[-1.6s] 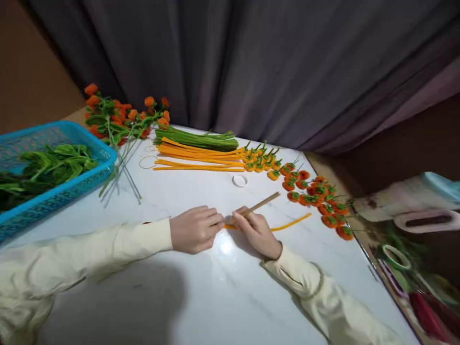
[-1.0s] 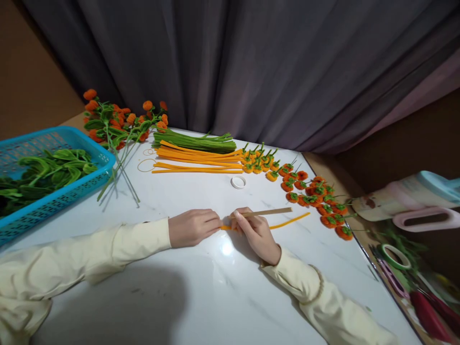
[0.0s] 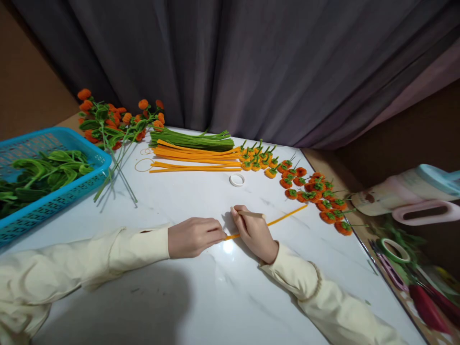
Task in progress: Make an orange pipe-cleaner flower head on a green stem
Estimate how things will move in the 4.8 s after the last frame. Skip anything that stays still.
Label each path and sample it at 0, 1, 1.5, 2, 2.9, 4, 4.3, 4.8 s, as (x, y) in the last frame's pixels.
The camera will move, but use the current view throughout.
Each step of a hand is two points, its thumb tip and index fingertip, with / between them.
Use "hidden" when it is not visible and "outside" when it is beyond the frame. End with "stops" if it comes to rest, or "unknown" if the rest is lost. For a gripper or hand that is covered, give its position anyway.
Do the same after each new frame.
long orange pipe cleaner: (230, 237) (228, 234) (226, 233) (225, 233) (227, 235) (227, 237) (227, 242) (225, 224)
wooden stick: (249, 214) (255, 218) (256, 222) (253, 222) (251, 223) (243, 225) (255, 210) (262, 204)
left hand: (221, 241)/(225, 240) (218, 237)/(221, 236) (218, 238)/(221, 238) (219, 245)/(216, 237) (219, 242)/(222, 241) (217, 249)/(220, 248) (223, 245)/(225, 237) (219, 224)/(219, 223)
right hand: (235, 212)/(230, 215) (234, 225)/(231, 234) (234, 227)/(229, 234) (233, 227)/(229, 236) (233, 230)/(232, 239) (228, 235)/(228, 245) (234, 221)/(233, 232) (240, 208)/(238, 213)

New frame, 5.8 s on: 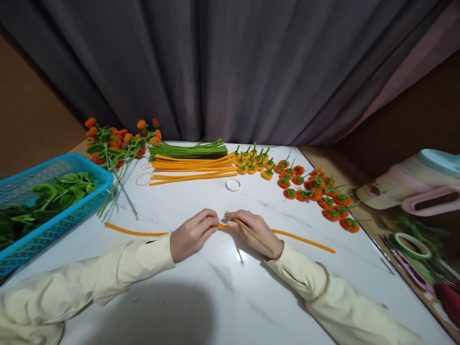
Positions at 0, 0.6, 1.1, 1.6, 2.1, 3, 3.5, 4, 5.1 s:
wooden stick: (249, 232) (249, 245) (250, 247) (257, 249) (252, 239) (252, 239) (251, 238) (251, 236) (252, 232)
left hand: (216, 227)/(222, 228) (218, 232)/(226, 233) (219, 232)/(222, 231) (218, 237)/(227, 237) (215, 236)/(225, 241) (217, 237)/(225, 238) (214, 243)/(229, 240) (213, 244)/(231, 241) (213, 240)/(228, 239)
right hand: (230, 222)/(224, 221) (231, 228)/(225, 231) (234, 230)/(226, 232) (231, 229)/(225, 234) (227, 229)/(227, 234) (228, 229)/(227, 232) (227, 229)/(227, 232) (227, 229)/(227, 233) (229, 224)/(225, 222)

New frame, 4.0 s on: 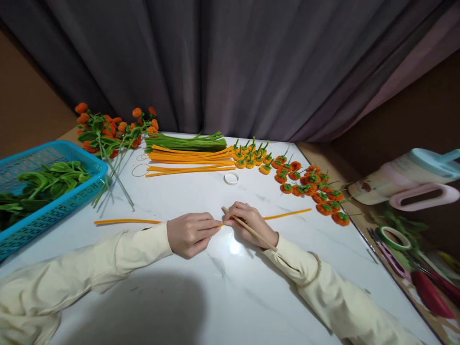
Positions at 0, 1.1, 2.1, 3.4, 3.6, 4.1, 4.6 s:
wooden stick: (249, 228) (250, 224) (243, 234) (249, 203) (251, 200) (251, 208) (249, 214)
left hand: (211, 235)/(229, 232) (211, 231)/(226, 230) (211, 230)/(223, 229) (219, 225)/(218, 227) (219, 233)/(220, 229) (217, 228)/(219, 231) (217, 228)/(218, 231)
right hand: (225, 220)/(225, 224) (228, 216)/(224, 214) (224, 229)/(223, 238) (229, 208)/(227, 220) (232, 203)/(229, 214) (229, 215)/(228, 228) (225, 221)/(223, 232)

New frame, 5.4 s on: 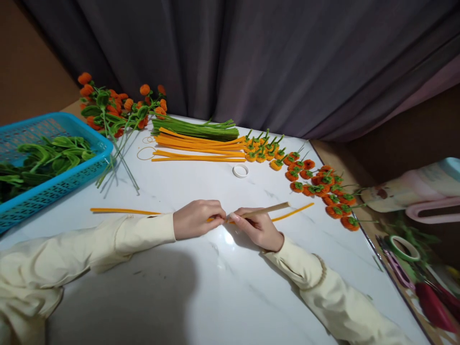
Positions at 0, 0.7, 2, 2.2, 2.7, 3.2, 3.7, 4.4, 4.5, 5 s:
wooden stick: (259, 212) (259, 206) (257, 210) (254, 215) (259, 206) (254, 212) (255, 211) (255, 202) (255, 202) (245, 216)

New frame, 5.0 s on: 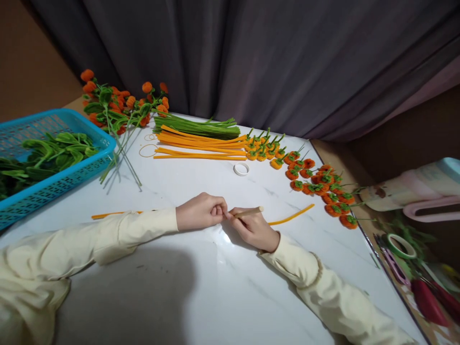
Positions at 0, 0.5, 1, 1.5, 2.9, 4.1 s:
wooden stick: (246, 213) (253, 203) (251, 201) (249, 208) (248, 208) (256, 200)
right hand: (229, 216)/(233, 230) (231, 210)/(230, 222) (230, 210)/(231, 224) (227, 214)/(229, 227) (229, 214)/(230, 227) (233, 207)/(230, 220)

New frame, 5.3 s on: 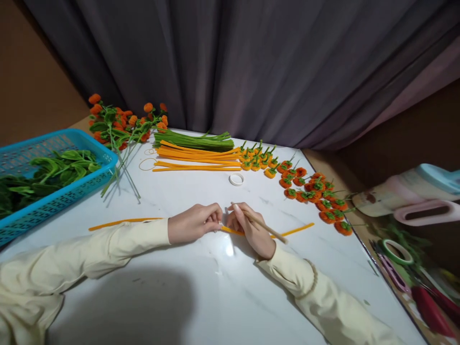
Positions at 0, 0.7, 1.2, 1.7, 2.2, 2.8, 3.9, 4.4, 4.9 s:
long orange pipe cleaner: (226, 229) (220, 226) (220, 227) (219, 232) (219, 226) (219, 231) (215, 228) (216, 229) (219, 232)
wooden stick: (257, 222) (244, 248) (239, 253) (238, 263) (242, 255) (243, 264) stops
left hand: (223, 224)/(220, 224) (215, 227)/(226, 223) (215, 228)/(224, 224) (216, 231)/(225, 226) (214, 225)/(219, 221) (219, 232)/(229, 227) (216, 234)/(228, 223) (215, 230)/(227, 221) (218, 228)/(231, 222)
right hand: (236, 207)/(229, 214) (221, 233)/(231, 232) (225, 232)/(232, 242) (227, 239)/(226, 248) (227, 232)/(230, 239) (227, 239)/(223, 243) (229, 238)/(234, 245) (228, 237)/(231, 246) (228, 239)/(229, 246)

